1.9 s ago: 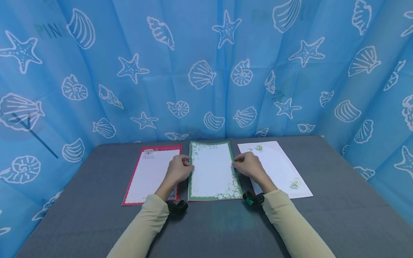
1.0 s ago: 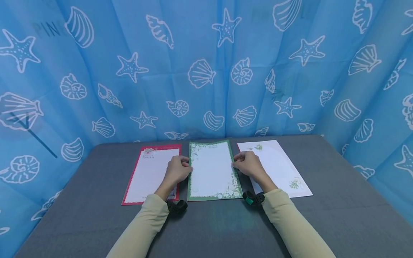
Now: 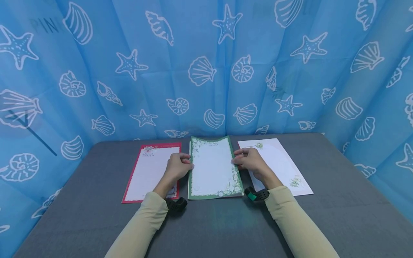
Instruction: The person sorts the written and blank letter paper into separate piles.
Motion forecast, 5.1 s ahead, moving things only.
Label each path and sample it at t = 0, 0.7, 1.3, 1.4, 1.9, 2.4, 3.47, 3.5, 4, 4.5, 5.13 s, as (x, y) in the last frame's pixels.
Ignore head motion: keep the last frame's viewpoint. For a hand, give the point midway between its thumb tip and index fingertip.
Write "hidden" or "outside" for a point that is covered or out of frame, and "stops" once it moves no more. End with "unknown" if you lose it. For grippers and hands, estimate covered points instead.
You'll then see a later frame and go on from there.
green-bordered letter paper: (213, 167) (206, 160) (185, 160) (180, 159) (164, 163) (157, 167) stops
left hand: (196, 161) (187, 155) (167, 153) (162, 153) (147, 157) (140, 161) (141, 168) (141, 167) (153, 156) (171, 151) (190, 154)
right hand: (237, 157) (232, 153) (210, 153) (206, 154) (190, 157) (183, 161) (183, 169) (183, 169) (192, 159) (210, 153) (224, 152)

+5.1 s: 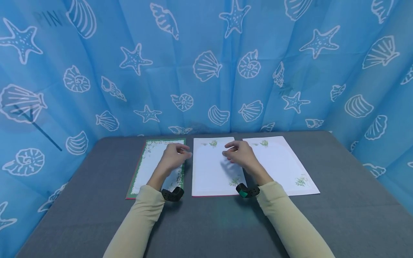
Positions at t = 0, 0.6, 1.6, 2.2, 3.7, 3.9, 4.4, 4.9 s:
white letter paper with green floral corners: (216, 166) (216, 166) (217, 166) (217, 166) (234, 159) (244, 157) (264, 157) (274, 161)
left hand: (194, 151) (204, 155) (201, 165) (201, 164) (216, 152) (226, 150) (243, 150) (252, 155)
right hand: (228, 150) (237, 151) (241, 157) (240, 156) (257, 146) (266, 144) (288, 146) (299, 150)

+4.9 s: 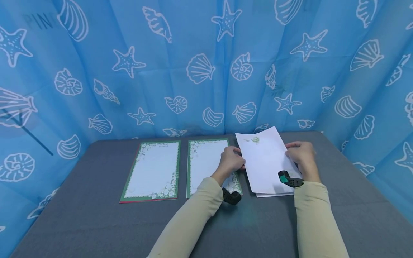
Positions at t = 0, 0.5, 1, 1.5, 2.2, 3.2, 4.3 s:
left hand: (246, 156) (249, 161) (252, 164) (245, 158) (218, 154) (193, 151) (195, 154)
right hand: (292, 150) (293, 153) (292, 157) (287, 151) (260, 148) (238, 154) (236, 157)

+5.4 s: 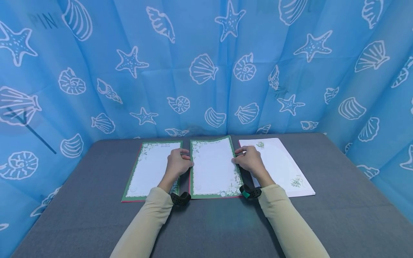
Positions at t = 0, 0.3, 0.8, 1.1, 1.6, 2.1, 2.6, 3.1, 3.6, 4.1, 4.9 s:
green-bordered letter paper: (214, 167) (214, 167) (214, 167) (214, 167) (213, 167) (214, 166) (214, 161) (214, 157) (215, 156) (215, 155) (212, 152)
left hand: (195, 157) (195, 157) (195, 157) (196, 157) (196, 157) (195, 156) (193, 152) (195, 151) (195, 150) (198, 152) (195, 149)
right hand: (238, 157) (238, 157) (238, 158) (238, 158) (238, 157) (238, 156) (240, 153) (240, 152) (241, 151) (241, 150) (239, 148)

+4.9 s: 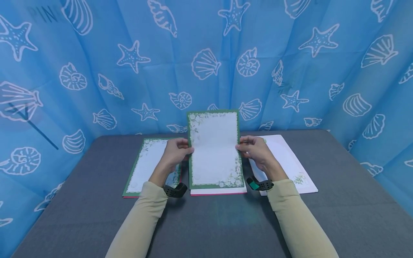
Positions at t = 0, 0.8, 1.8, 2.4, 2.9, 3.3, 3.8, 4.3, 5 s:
green-bordered letter paper: (215, 149) (212, 146) (184, 149) (170, 154) (164, 159) (161, 163) (159, 163) (159, 164) (156, 164)
left hand: (197, 145) (192, 141) (165, 140) (153, 146) (147, 149) (147, 155) (144, 156) (142, 156) (142, 154)
right hand: (241, 145) (240, 142) (211, 144) (197, 147) (190, 152) (185, 155) stops

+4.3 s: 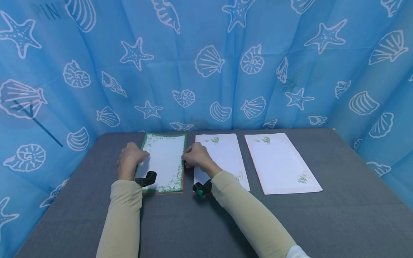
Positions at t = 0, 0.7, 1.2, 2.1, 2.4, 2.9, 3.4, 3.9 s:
left hand: (145, 154) (145, 152) (157, 149) (188, 148) (194, 149) (200, 151) (201, 155) (203, 157)
right hand: (186, 157) (188, 156) (197, 152) (223, 148) (231, 147) (241, 146) (245, 151) (243, 153)

